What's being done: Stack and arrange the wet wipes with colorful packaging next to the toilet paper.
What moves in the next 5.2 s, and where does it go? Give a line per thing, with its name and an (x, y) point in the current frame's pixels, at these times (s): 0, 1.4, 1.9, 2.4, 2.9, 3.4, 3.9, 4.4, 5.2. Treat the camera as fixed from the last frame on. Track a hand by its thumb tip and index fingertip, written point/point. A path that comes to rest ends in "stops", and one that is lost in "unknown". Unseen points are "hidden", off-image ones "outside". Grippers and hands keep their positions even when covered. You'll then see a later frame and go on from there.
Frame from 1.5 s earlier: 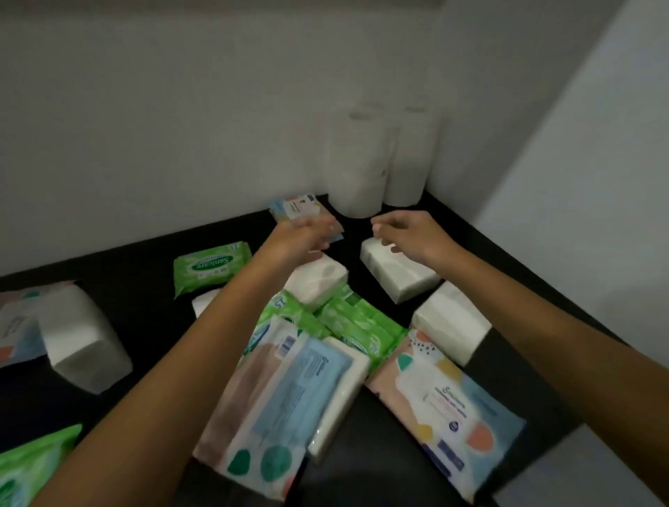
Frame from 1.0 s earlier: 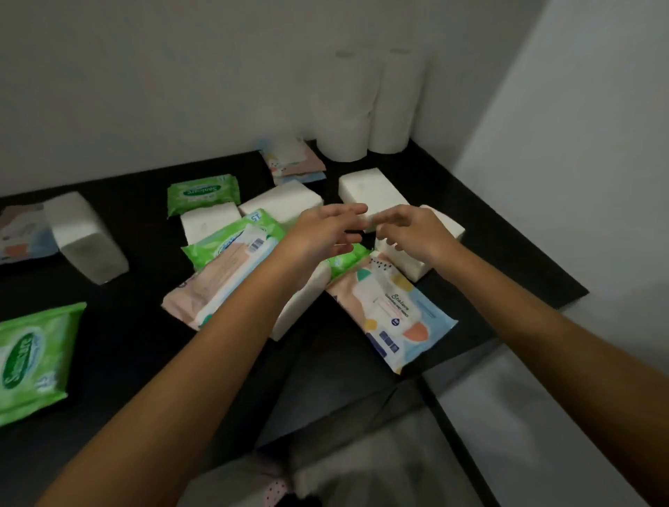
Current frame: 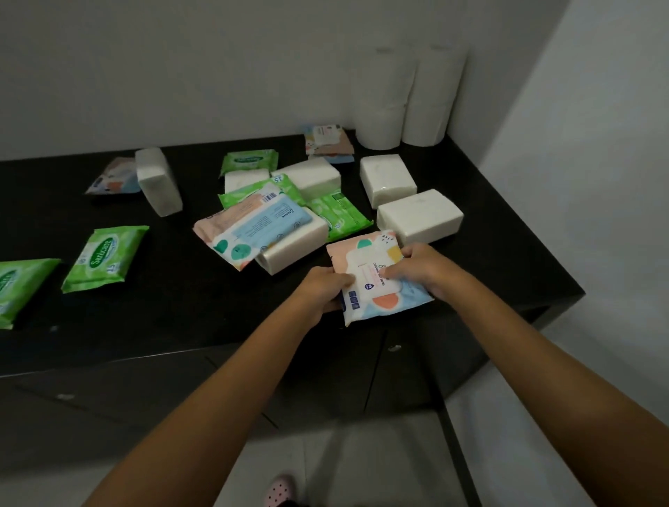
colorful wet wipes pack: (376, 277) (281, 106) (321, 110) (329, 137) (325, 134) stops
colorful wet wipes pack: (116, 177) (116, 177) (116, 177) (116, 177) (116, 177) (116, 177) (116, 177) (116, 177) (134, 176)
green Sanicare wipes pack: (249, 162) (249, 162) (249, 162) (249, 162) (249, 162) (249, 159) (223, 165) (188, 177) (156, 188)
left hand: (352, 279)/(351, 278) (260, 106)/(264, 104) (302, 108)/(304, 106) (310, 134)/(308, 132) (294, 129)/(292, 125) (241, 158)/(217, 155) (208, 167)/(206, 167) (170, 181)/(170, 177) (136, 174)/(120, 160)
right hand: (383, 275)/(388, 264) (283, 105)/(286, 102) (325, 108)/(329, 108) (335, 131)/(339, 134) (326, 117)/(338, 111) (263, 155)/(275, 142) (228, 173)/(240, 168) (190, 182)/(206, 177) (159, 157)/(177, 157)

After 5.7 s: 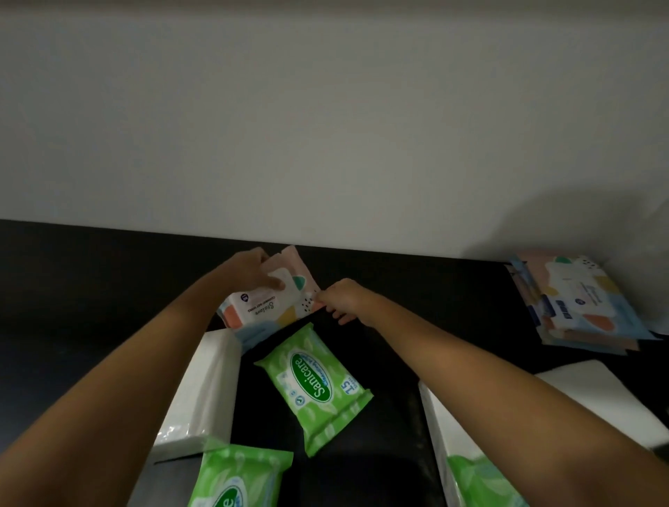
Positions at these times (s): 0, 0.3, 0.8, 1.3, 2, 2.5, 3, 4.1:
colorful wet wipes pack: (269, 299) (322, 255) (464, 293) (479, 302) (492, 295) (524, 325) stops
left hand: (283, 285)/(271, 265) (333, 238)/(315, 223) (450, 280)/(439, 279) (465, 328)/(449, 289) (475, 317)/(462, 286) (533, 350)/(513, 324) (589, 453)/(578, 417) outside
right hand: (311, 297)/(323, 299) (359, 276)/(373, 271) (485, 303)/(477, 303) (487, 328)/(499, 313) (499, 324)/(498, 308) (583, 332)/(573, 309) outside/(664, 395) outside

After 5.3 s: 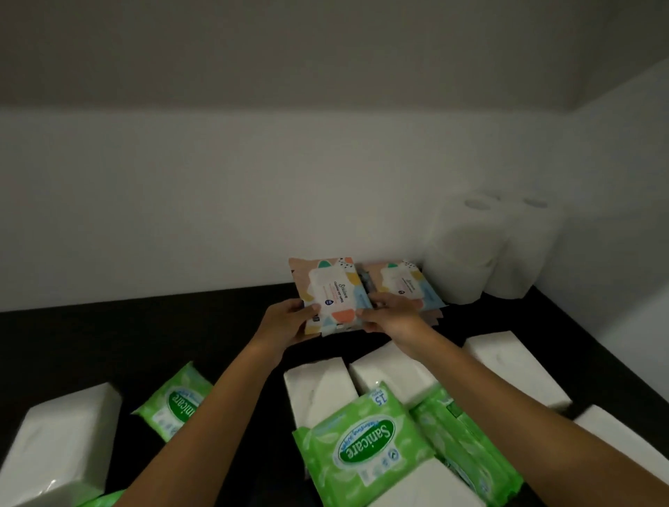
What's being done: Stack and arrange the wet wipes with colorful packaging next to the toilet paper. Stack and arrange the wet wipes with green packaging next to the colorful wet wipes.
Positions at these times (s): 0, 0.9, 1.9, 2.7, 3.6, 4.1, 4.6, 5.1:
colorful wet wipes pack: (331, 295) (340, 295) (345, 299) (341, 296) stops
green Sanicare wipes pack: (364, 444) (364, 444) (364, 444) (364, 444) (350, 432) (278, 392) (240, 312) (266, 315)
left hand: (318, 309)/(316, 304) (328, 302)/(324, 302) (328, 306)/(320, 299) (387, 354)/(376, 336) (326, 458)/(281, 417) (258, 384)/(268, 369) (229, 307)/(238, 307) (259, 322)/(259, 315)
right hand: (356, 316)/(360, 301) (359, 313)/(360, 300) (415, 294)/(431, 284) (421, 352)/(423, 331) (376, 406)/(375, 362) (298, 327)/(294, 314) (255, 322)/(268, 311) (281, 327)/(283, 322)

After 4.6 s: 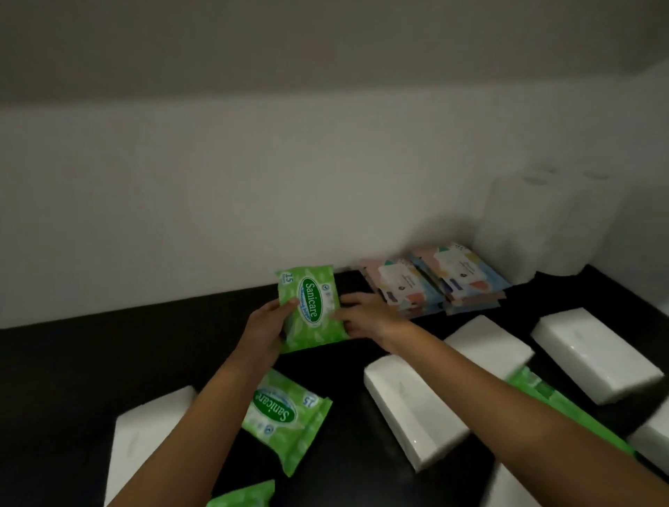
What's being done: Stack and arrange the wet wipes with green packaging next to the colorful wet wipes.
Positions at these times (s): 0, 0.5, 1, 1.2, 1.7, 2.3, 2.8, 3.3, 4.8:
green Sanicare wipes pack: (310, 305) (325, 308) (325, 299) (327, 297) (330, 307) stops
green Sanicare wipes pack: (565, 408) (565, 408) (565, 408) (565, 408) (565, 408) (563, 426) (579, 435) (531, 349) (325, 288)
left hand: (299, 301)/(304, 300) (318, 315)/(314, 307) (320, 311)/(306, 294) (321, 305)/(304, 298) (475, 352)/(461, 331) (547, 411)/(527, 392) (532, 395)/(530, 392) (453, 327)/(474, 358) (316, 292)/(316, 292)
right hand: (330, 314)/(334, 303) (342, 318)/(340, 313) (338, 316)/(339, 307) (349, 303)/(354, 288) (499, 353)/(491, 339) (539, 438)/(553, 386) (556, 439)/(559, 411) (517, 359)/(519, 321) (341, 291)/(337, 292)

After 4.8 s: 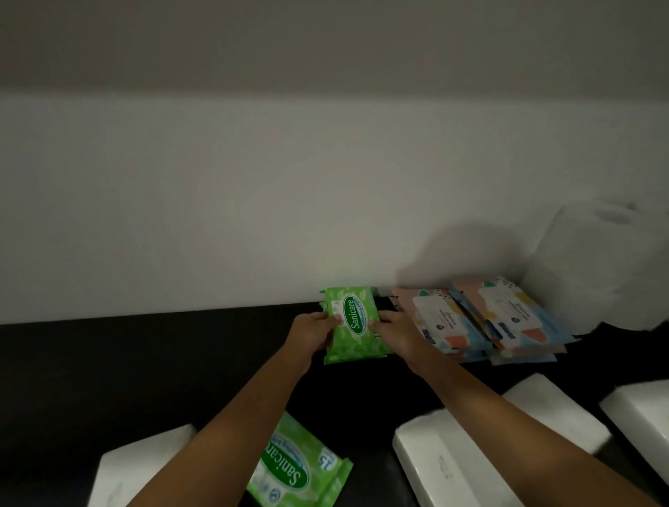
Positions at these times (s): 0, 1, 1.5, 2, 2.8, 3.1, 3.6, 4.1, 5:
green Sanicare wipes pack: (292, 466) (292, 466) (283, 479) (295, 474) (329, 294) (344, 293) (351, 311) stops
green Sanicare wipes pack: (353, 320) (351, 344) stops
left hand: (341, 321)/(340, 320) (305, 357)/(302, 341) (282, 416)/(252, 384) (290, 481)/(273, 468) (313, 300)/(319, 300) (329, 296)/(330, 297) (337, 315)/(334, 316) (325, 330)/(318, 320) outside
right hand: (370, 323)/(364, 322) (330, 360)/(346, 331) (287, 477)/(326, 423) (299, 474)/(307, 464) (340, 300)/(339, 302) (354, 299)/(355, 305) (358, 314)/(364, 328) (366, 309)/(385, 304) outside

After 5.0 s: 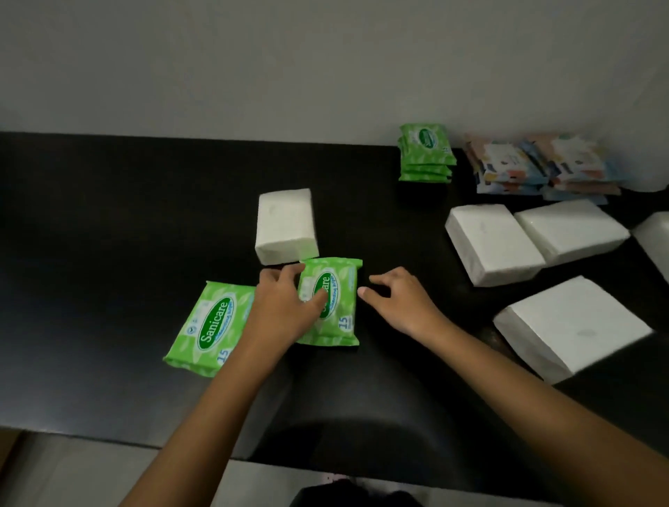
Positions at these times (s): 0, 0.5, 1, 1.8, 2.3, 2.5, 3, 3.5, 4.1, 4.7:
green Sanicare wipes pack: (327, 299) (331, 301) (380, 262) (367, 170) (368, 169) (367, 167) stops
left hand: (323, 288)/(301, 260) (330, 317)/(324, 302) (380, 280)/(367, 251) (350, 164)/(351, 160) (357, 160)/(352, 157) (357, 162)/(350, 158) (389, 138)/(388, 134) (580, 189)/(588, 177) (380, 265)/(386, 246) (207, 314)/(180, 293)
right hand: (357, 285)/(369, 271) (358, 315)/(366, 298) (413, 284)/(409, 261) (379, 164)/(389, 161) (366, 180)/(376, 165) (369, 179)/(375, 163) (390, 158)/(408, 139) (622, 222)/(654, 185) (428, 298)/(431, 264) (246, 331)/(281, 292)

